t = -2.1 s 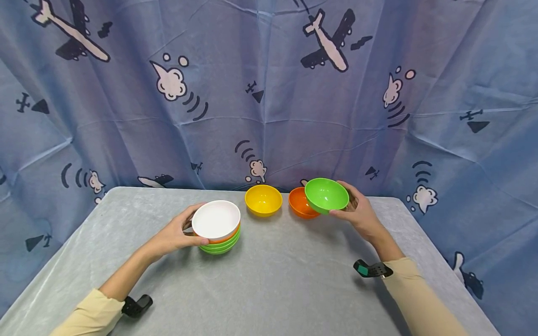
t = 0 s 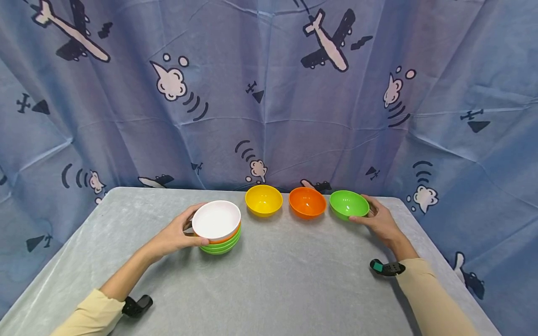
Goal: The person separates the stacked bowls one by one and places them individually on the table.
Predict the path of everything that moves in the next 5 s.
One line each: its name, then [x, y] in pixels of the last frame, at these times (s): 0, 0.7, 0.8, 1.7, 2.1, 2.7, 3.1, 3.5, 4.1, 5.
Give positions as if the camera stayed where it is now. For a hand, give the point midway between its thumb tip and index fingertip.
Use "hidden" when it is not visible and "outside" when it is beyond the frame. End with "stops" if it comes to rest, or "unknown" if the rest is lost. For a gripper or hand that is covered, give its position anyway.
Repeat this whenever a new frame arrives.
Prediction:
right hand: [364, 205] [365, 207] [365, 207] [381, 208] [387, 199] [363, 197] [346, 194] [331, 193] [305, 192] [271, 198]

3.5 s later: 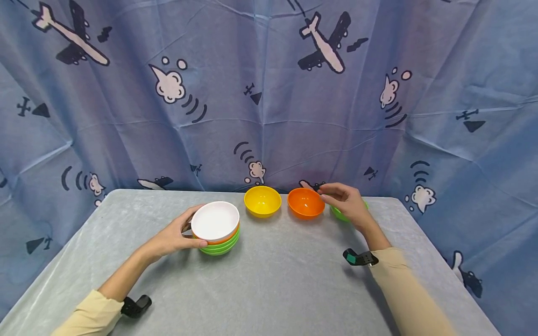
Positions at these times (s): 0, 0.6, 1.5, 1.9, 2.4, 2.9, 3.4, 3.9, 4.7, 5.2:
white bowl: [215, 221] [215, 221] [215, 221] [215, 221] [215, 221] [215, 221] [215, 220] [215, 219] [220, 208] [230, 203]
right hand: [329, 193] [303, 192] [269, 199] [257, 205] [240, 214] [232, 217] [231, 217] [232, 215] [238, 204] [249, 199]

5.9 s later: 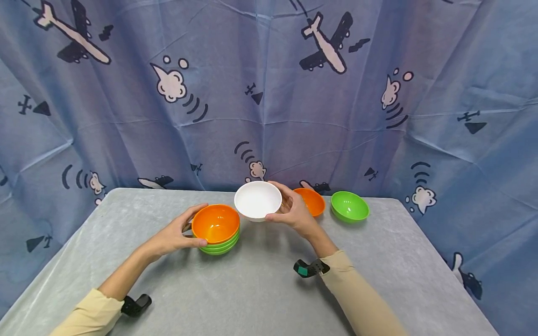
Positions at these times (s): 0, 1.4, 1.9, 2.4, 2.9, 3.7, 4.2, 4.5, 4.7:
white bowl: [258, 202] [308, 209] [331, 208] [351, 207] [371, 206] [390, 204] [394, 206] [394, 210] [394, 211]
right hand: [275, 199] [325, 208] [346, 207] [367, 207] [385, 207] [409, 205] [410, 207] stops

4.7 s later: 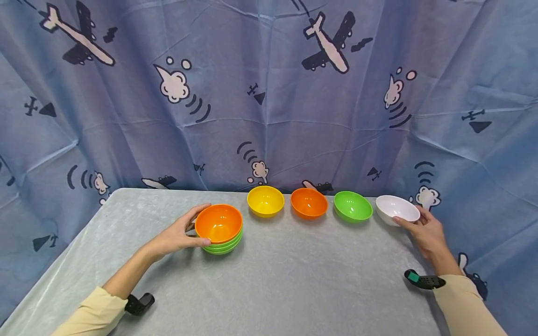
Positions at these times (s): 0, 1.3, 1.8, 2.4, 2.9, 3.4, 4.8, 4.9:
right hand: [411, 210] [414, 202] [392, 200] [371, 200] [357, 197] [342, 198] [300, 197] [296, 197]

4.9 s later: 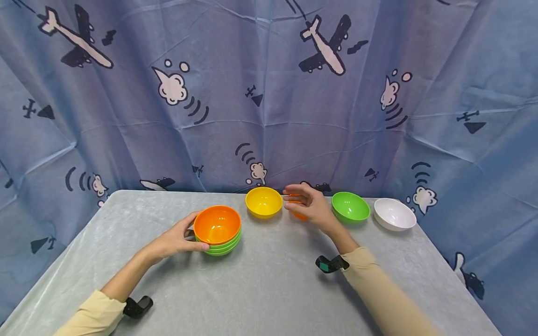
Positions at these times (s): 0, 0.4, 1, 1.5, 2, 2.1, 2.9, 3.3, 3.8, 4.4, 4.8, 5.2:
orange bowl: [217, 226] [217, 226] [217, 226] [217, 226] [217, 226] [217, 225] [224, 211] [239, 204] [260, 203] [287, 202] [300, 204] [317, 204]
right hand: [294, 198] [279, 200] [256, 212] [237, 221] [233, 223] [232, 223] [240, 208] [254, 201] [275, 200] [301, 201] [314, 203] [332, 204]

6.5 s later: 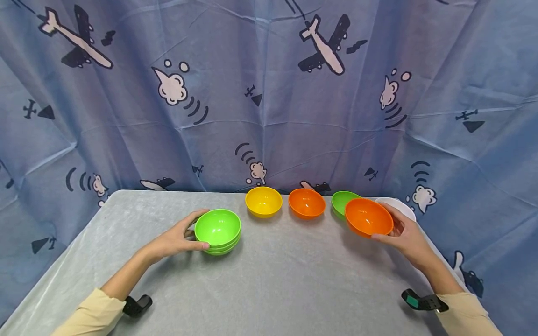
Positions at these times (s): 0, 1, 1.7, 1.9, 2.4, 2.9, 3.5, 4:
orange bowl: [368, 217] [406, 238] [416, 251] [416, 253] stops
right hand: [381, 218] [420, 235] [431, 250] [432, 252] [432, 255] [436, 246] [433, 231] [417, 223]

